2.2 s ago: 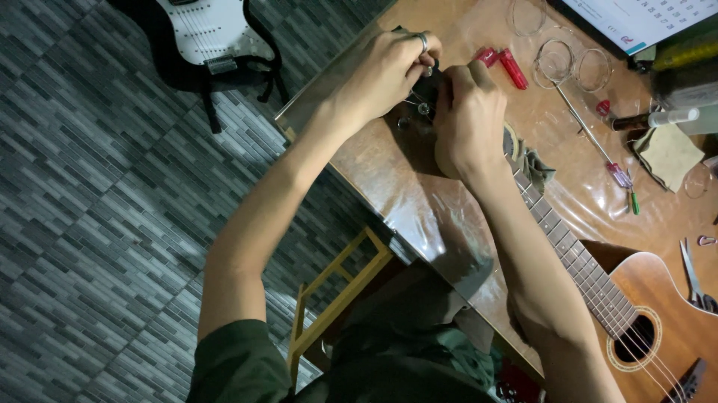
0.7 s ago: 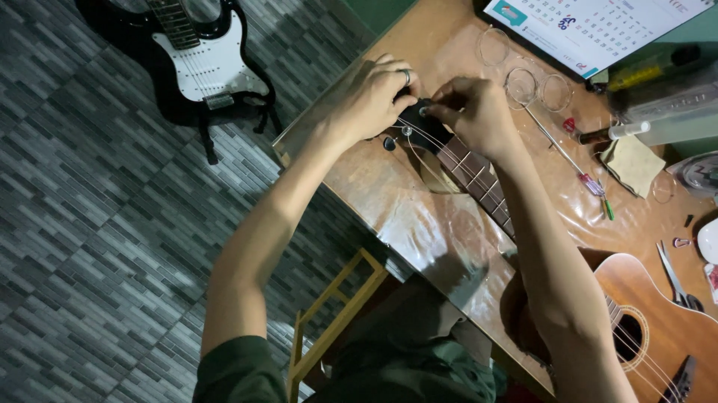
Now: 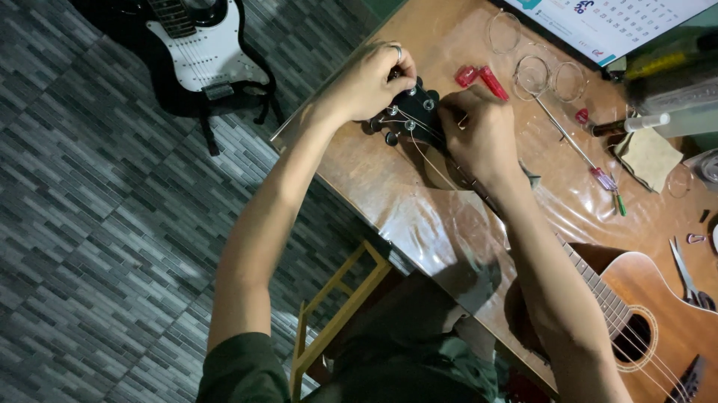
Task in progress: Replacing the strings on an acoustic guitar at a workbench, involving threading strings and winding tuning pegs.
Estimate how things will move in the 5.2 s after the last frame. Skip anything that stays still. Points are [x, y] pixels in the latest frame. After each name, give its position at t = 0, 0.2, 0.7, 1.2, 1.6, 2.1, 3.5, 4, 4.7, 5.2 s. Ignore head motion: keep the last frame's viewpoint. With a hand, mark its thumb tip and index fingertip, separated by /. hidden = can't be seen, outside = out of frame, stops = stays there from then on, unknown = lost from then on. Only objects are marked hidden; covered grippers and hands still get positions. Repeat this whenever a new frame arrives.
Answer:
thin steel guitar string: [431, 111] [429, 111] [426, 109] [432, 108] [444, 92] [440, 116] [415, 87] stops
left hand: [413, 79]/[406, 86] [410, 76]/[408, 83] [404, 88]/[404, 84] [418, 90]/[411, 90] [429, 88]/[424, 87] [414, 90]/[407, 92] [406, 86]/[412, 81] [408, 87]/[411, 84] [410, 85]/[411, 86] [412, 91]/[410, 86]
right hand: [444, 109]/[438, 106] [442, 104]/[439, 103] [440, 106]/[437, 102] [446, 104]/[440, 102] [462, 109]/[460, 102] [473, 142]/[458, 132] [420, 91]/[415, 93] [425, 95]/[423, 96] [412, 93]/[422, 80] [416, 92]/[418, 81]

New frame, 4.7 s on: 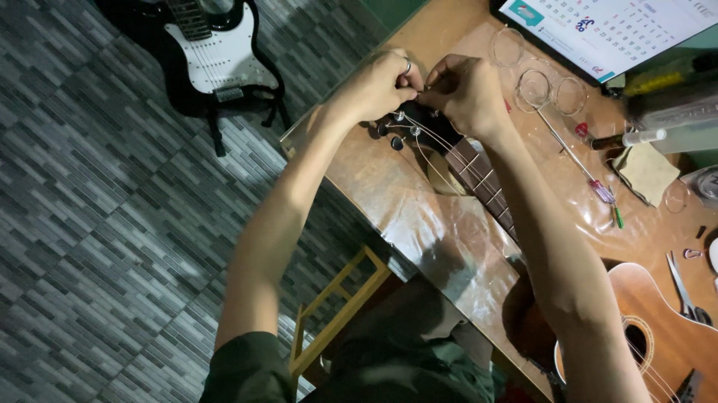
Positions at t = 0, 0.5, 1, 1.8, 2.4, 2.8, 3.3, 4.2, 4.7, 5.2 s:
thin steel guitar string: [425, 92] [425, 94] [423, 95] [432, 100] [439, 123] [436, 124] [435, 121] [444, 110] [447, 135] [445, 133]
right hand: [418, 102]/[428, 90] [423, 100]/[425, 90] [438, 111]/[429, 93] [430, 116]/[438, 91] [464, 129]/[451, 123] [449, 132]/[449, 124] [433, 130]/[447, 126] [455, 125]/[453, 122] [481, 163]/[477, 149] [462, 177]/[465, 157]

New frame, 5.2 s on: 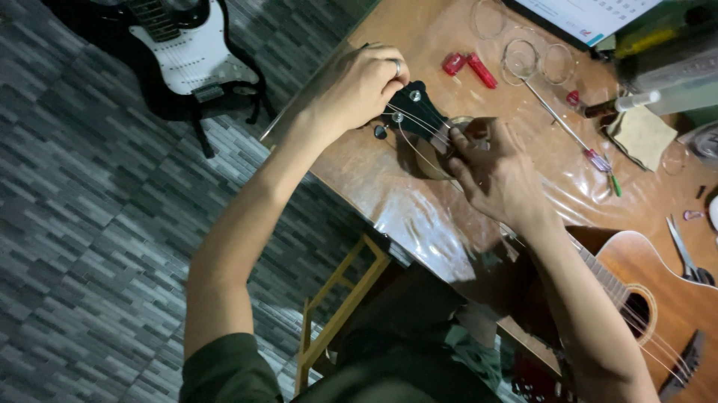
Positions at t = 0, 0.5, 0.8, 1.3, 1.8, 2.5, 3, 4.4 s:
left hand: [401, 83]/[403, 82] [397, 77]/[398, 81] [397, 77]/[394, 81] [401, 59]/[403, 66] [409, 87]/[383, 64] [409, 84]/[394, 72] [408, 78]/[408, 77] [411, 83]/[396, 72]
right hand: [452, 164]/[453, 142] [454, 166]/[451, 135] [453, 168]/[450, 134] [452, 169]/[453, 130] [438, 176]/[452, 128] [455, 170]/[452, 136] stops

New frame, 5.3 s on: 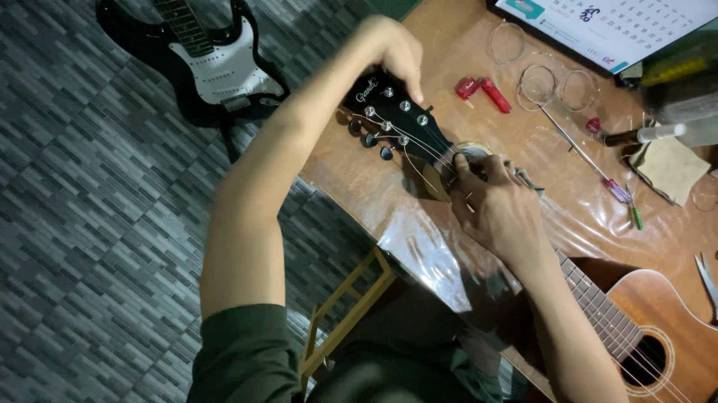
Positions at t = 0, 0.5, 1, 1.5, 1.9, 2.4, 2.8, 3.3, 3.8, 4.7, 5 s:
left hand: [424, 106]/[405, 89] [421, 107]/[407, 94] [418, 108]/[405, 99] [418, 105]/[407, 97] [413, 102]/[404, 94] [415, 80]/[415, 82] [400, 115]/[409, 99] [405, 94]/[404, 104] [400, 95]/[408, 104] [420, 125]/[425, 111] [407, 121]/[403, 120]

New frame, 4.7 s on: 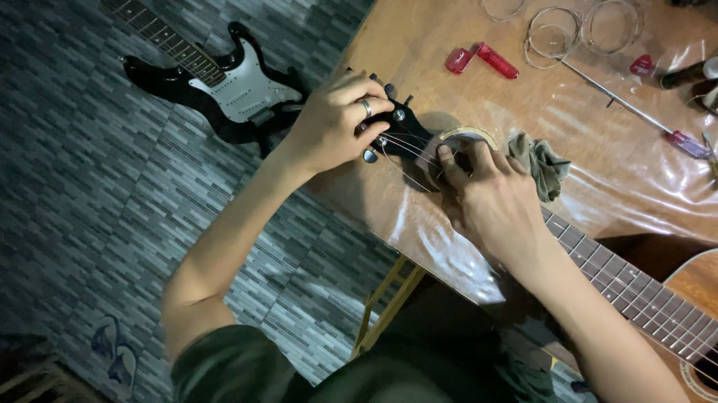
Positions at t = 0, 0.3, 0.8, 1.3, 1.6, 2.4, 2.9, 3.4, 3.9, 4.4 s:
left hand: [389, 122]/[389, 107] [380, 118]/[376, 118] [391, 82]/[389, 82] [379, 81]/[383, 87] [396, 95]/[377, 79] [389, 87]/[392, 88] [403, 95]/[386, 78] [402, 95]/[386, 81] [386, 92]/[381, 94] [391, 89]/[386, 90]

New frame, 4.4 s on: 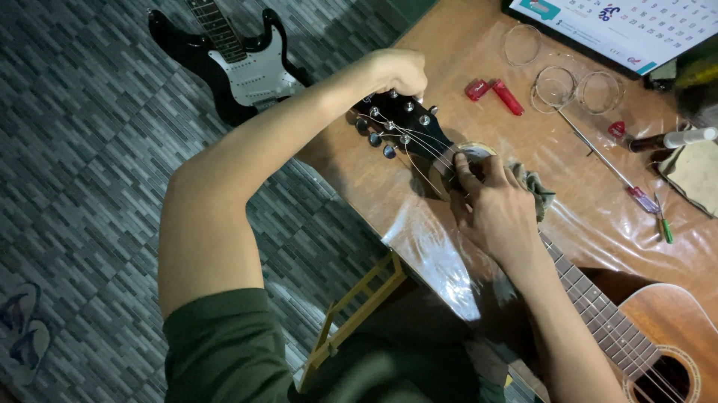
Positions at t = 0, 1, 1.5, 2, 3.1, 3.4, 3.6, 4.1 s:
left hand: [416, 97]/[410, 98] [428, 106]/[415, 78] [426, 106]/[412, 81] [423, 100]/[407, 64] [420, 99]/[408, 94] [425, 105]/[414, 83] [426, 105]/[417, 85] [424, 103]/[409, 83]

